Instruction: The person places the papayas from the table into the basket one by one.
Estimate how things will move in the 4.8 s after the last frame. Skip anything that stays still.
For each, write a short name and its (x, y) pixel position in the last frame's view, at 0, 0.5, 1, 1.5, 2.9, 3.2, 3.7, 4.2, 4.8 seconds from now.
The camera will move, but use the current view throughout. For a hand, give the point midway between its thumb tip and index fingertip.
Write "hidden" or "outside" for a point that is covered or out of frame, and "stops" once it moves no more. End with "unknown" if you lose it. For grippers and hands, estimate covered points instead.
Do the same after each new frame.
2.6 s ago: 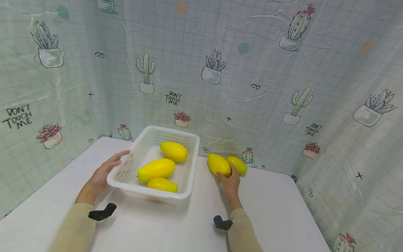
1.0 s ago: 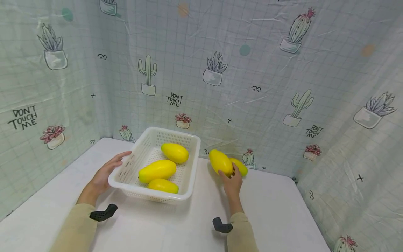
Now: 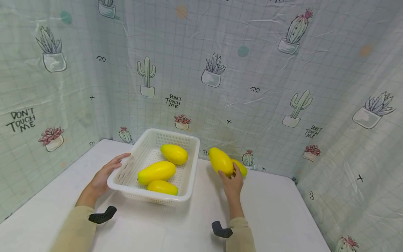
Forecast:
large yellow papaya: (221, 162) (221, 160) (219, 161) (218, 160) (213, 158) (210, 157) (207, 159) stops
right hand: (226, 166) (225, 165) (224, 166) (223, 164) (217, 162) (215, 162) (213, 162) stops

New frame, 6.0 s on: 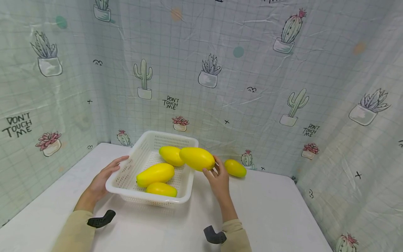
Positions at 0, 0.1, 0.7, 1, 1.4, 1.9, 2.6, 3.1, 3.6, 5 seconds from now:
large yellow papaya: (197, 159) (196, 159) (193, 159) (191, 158) (171, 170) stops
right hand: (207, 162) (207, 162) (203, 163) (201, 163) (201, 164) (204, 164) (213, 164) (218, 165) (222, 165) (230, 167)

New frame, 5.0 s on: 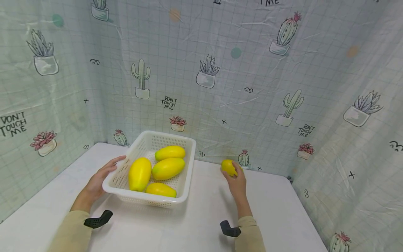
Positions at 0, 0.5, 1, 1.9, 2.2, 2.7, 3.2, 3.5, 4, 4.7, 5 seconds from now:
right hand: (227, 166) (230, 168) (231, 169) (234, 169) stops

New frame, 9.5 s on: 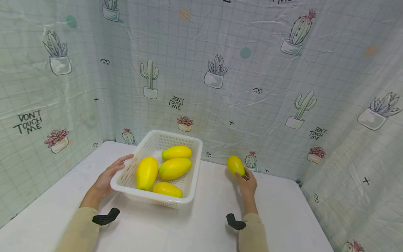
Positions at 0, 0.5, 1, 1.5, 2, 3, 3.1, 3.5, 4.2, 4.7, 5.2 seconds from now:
yellow papaya with green tip: (236, 166) (237, 164) (235, 163) (234, 162) (233, 161) (228, 157) (227, 157) (221, 158) (215, 160) (210, 161) (205, 162)
right hand: (240, 171) (241, 169) (239, 167) (238, 166) (237, 164) (233, 161) (232, 161) (226, 162) (220, 163) (215, 164) (210, 166)

